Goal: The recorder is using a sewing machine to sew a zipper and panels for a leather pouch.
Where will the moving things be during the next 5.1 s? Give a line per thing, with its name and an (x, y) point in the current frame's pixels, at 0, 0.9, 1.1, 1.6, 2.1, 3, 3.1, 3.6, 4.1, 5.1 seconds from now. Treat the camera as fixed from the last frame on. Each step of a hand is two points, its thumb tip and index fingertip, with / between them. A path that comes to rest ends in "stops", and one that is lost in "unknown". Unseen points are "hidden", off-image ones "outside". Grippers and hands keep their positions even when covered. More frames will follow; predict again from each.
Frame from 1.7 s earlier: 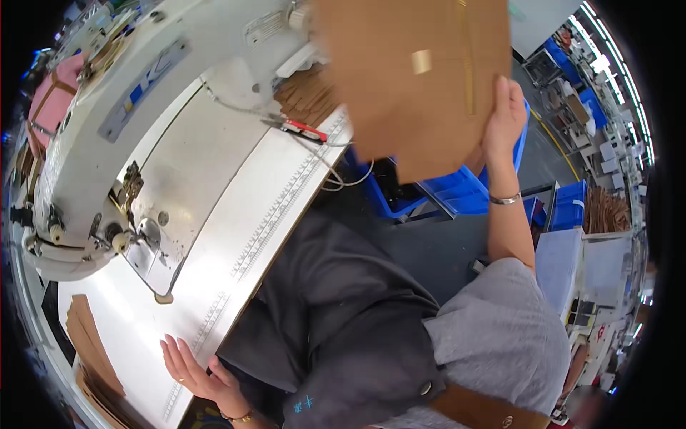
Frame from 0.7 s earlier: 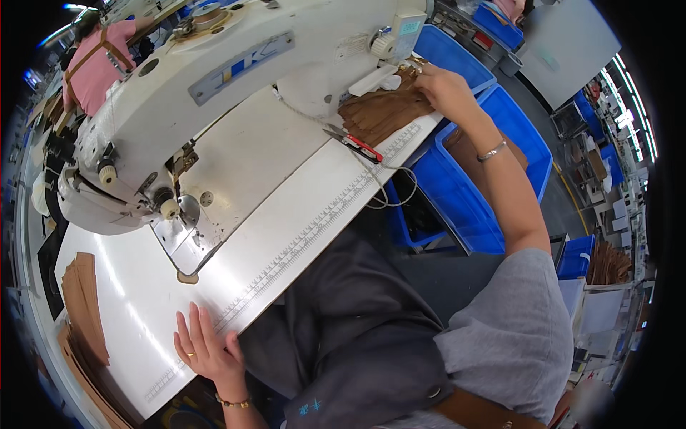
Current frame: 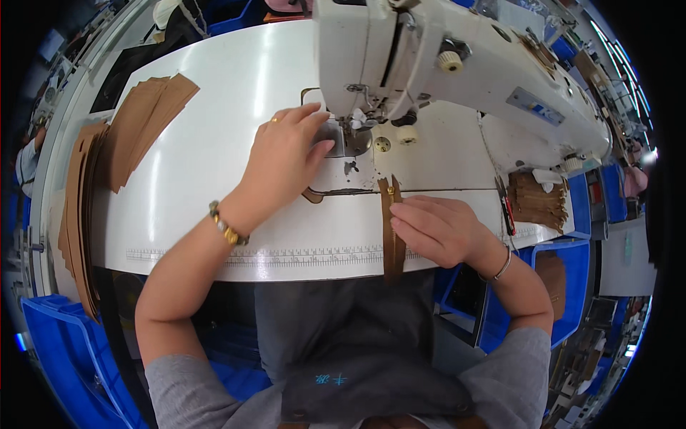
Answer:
brown zipper with gold teeth: (392, 231) (365, 232) (365, 232) (365, 232) (364, 233) (364, 221) (363, 221) (363, 221) (366, 223) (379, 227)
small brown lining piece: (159, 123) (159, 123) (159, 123) (159, 123) (159, 123) (159, 123) (155, 118) (153, 120) (156, 126) (322, 236)
left hand: (326, 142)/(321, 118) (344, 137)/(339, 137) (342, 135)/(339, 137) (296, 138)/(309, 115) (315, 132)/(327, 117) (121, 149)/(123, 145) (119, 156)/(121, 143) (122, 153)/(124, 144) (135, 123)/(142, 120) (283, 205)/(274, 194)
right hand: (406, 233)/(400, 221) (381, 219)/(370, 207) (380, 220)/(370, 209) (379, 219)/(372, 208) (376, 209)/(366, 198) (379, 195)/(370, 188) (378, 195)/(369, 187) (378, 196)/(372, 187) (379, 198)/(374, 190) (369, 185)/(352, 163)

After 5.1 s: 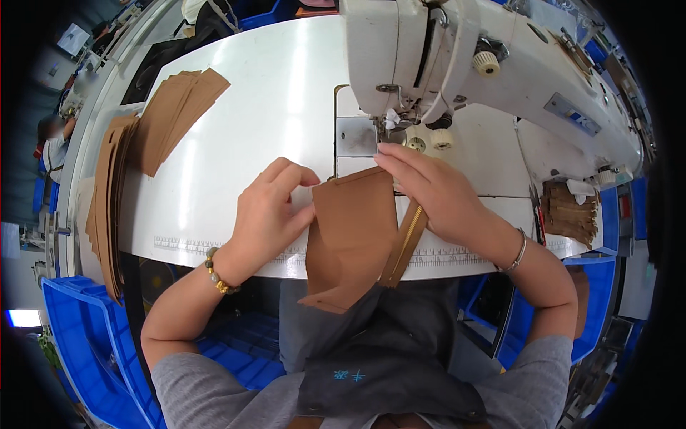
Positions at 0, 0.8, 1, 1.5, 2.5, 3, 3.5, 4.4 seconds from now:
brown zipper with gold teeth: (409, 231) (391, 223) (401, 235) (413, 223) (399, 220) (395, 209) (409, 204) (400, 194)
small brown lining piece: (352, 236) (377, 235) (378, 246) (394, 232) (396, 240) (398, 239) (403, 233) (402, 222)
left hand: (314, 202)/(305, 191) (346, 159)/(362, 131) (333, 148)/(389, 104) (338, 175)/(336, 152) (361, 199)/(376, 173) (369, 197)/(380, 163) (371, 203)/(381, 159) (364, 188)/(374, 146)
right hand: (402, 187)/(385, 163) (400, 220)/(383, 195) (400, 218)/(382, 193) (412, 200)/(396, 175) (393, 200)/(393, 165) (403, 187)/(393, 174) (411, 183)/(409, 174) (405, 172)/(404, 165)

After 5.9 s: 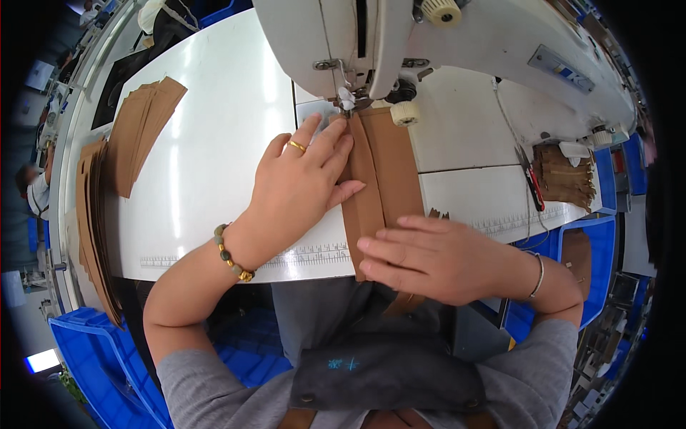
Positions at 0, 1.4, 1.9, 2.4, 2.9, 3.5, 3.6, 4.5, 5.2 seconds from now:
brown zipper with gold teeth: (416, 287) (376, 197) (374, 201) (374, 201) (375, 198) (371, 195) (370, 195) (382, 192) (368, 187)
small brown lining piece: (384, 188) (392, 202) (390, 204) (391, 204) (391, 203) (391, 205) (392, 205) (400, 200) (394, 174)
left hand: (351, 183)/(344, 136) (370, 233)/(343, 150) (368, 234)/(343, 150) (369, 235)/(342, 149) (373, 233)/(344, 154) (368, 225)/(338, 145) (370, 227)/(342, 146) (379, 221)/(350, 141) (359, 241)/(365, 197)
right hand: (405, 286)/(376, 264) (378, 174)/(366, 152) (382, 174)/(368, 153) (378, 176)/(361, 153) (378, 173)/(360, 147) (371, 171)/(357, 143) (373, 174)/(359, 145) (383, 167)/(368, 139) (396, 232)/(390, 217)

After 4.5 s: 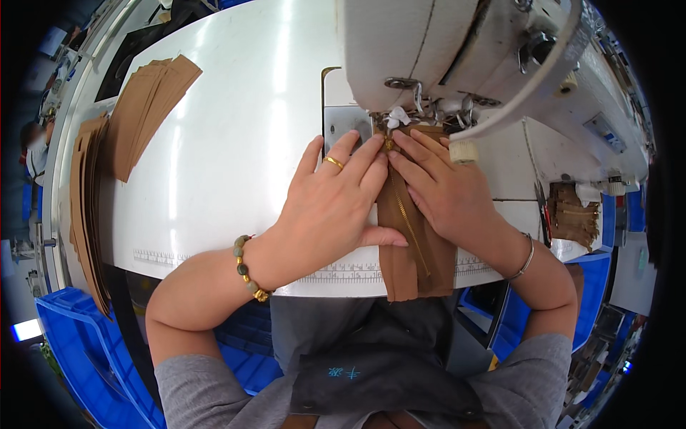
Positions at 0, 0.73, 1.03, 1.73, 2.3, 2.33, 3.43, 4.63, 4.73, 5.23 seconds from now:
brown zipper with gold teeth: (403, 212) (391, 207) (385, 208) (382, 206) (386, 213) stops
small brown lining piece: (420, 223) (420, 196) (419, 203) (416, 208) (420, 208) (420, 205) (418, 238) (420, 230) (419, 231) (417, 222)
large brown leather panel with slot: (87, 204) (87, 204) (87, 204) (87, 204) (87, 204) (87, 204) (87, 204) (79, 188) (81, 184) (60, 202)
left hand: (395, 242)/(378, 155) (372, 259)/(386, 217) (369, 256)/(385, 226) (366, 257)/(386, 234) (365, 274)/(390, 249) (364, 274)/(390, 249) (369, 299)/(378, 288) (79, 217)/(74, 215) (83, 222)/(78, 220) (51, 218)/(49, 213)
right hand: (406, 186)/(396, 155) (412, 255)/(409, 241) (397, 290)/(395, 275) (392, 292)/(384, 286) (399, 295)/(408, 280) (400, 277)/(409, 258) (378, 221)/(383, 159) (392, 235)/(391, 155) stops

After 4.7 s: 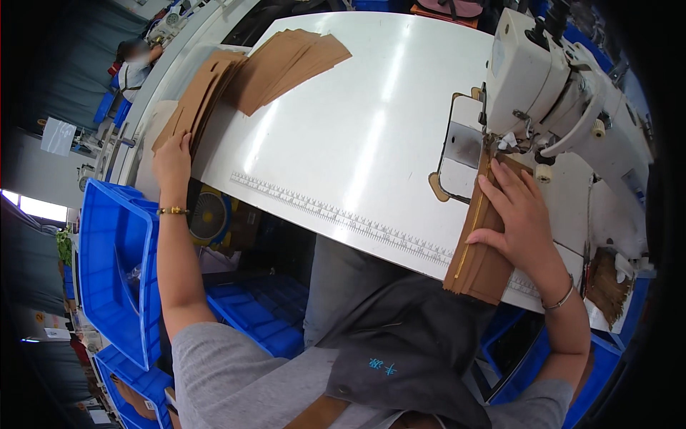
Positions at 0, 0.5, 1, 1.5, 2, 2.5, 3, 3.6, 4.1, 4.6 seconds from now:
brown zipper with gold teeth: (473, 220) (471, 222) (468, 223) (464, 234) (462, 244) (462, 240) (466, 226) (469, 223) stops
small brown lining piece: (489, 247) (490, 238) (485, 240) (492, 285) (494, 286) (494, 288) (500, 287) stops
large brown leather panel with slot: (195, 102) (170, 106) (393, 227) (430, 247) (434, 248) (435, 245) (435, 224) (444, 216) stops
left hand: (185, 133)/(178, 130) (157, 113)/(154, 109) (406, 261)/(434, 211) (459, 219)/(476, 179) (461, 206)/(482, 170) (463, 199)/(480, 163) (467, 153)/(467, 130) (457, 191)/(470, 154) (459, 190)/(476, 166) (454, 186)/(478, 166)
right hand: (467, 243)/(486, 178) (464, 242)/(484, 179) (459, 243)/(480, 179) (469, 233)/(480, 187) (474, 234)/(480, 187) (477, 236)/(480, 189) stops

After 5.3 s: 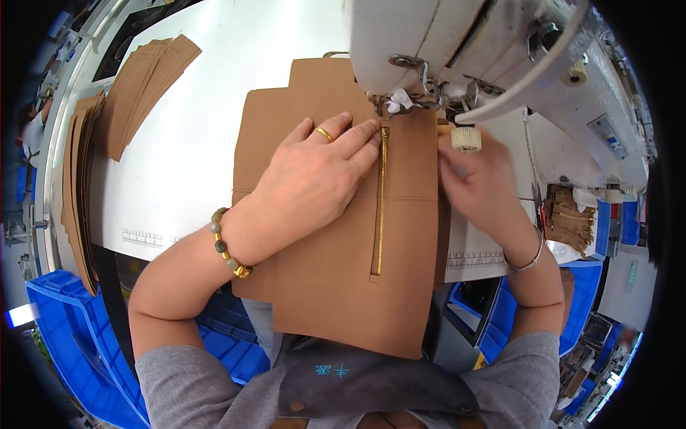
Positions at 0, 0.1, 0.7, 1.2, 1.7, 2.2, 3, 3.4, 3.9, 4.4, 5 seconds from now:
small brown lining piece: (444, 241) (446, 230) (440, 254) (440, 256) (444, 252) (444, 251) (445, 253) (444, 254) (443, 250) (444, 226) (443, 253)
left hand: (354, 167)/(374, 136) (363, 171)/(375, 136) (368, 179)/(373, 134) unknown
right hand: (425, 179)/(420, 154) (442, 151)/(447, 137) (388, 187)/(391, 134) (386, 189)/(389, 141) (388, 185)/(388, 138) (388, 183)/(390, 137) (387, 183)/(389, 139) (386, 184)/(388, 140) (386, 183)/(389, 138) (464, 100)/(456, 89) (386, 199)/(394, 147)

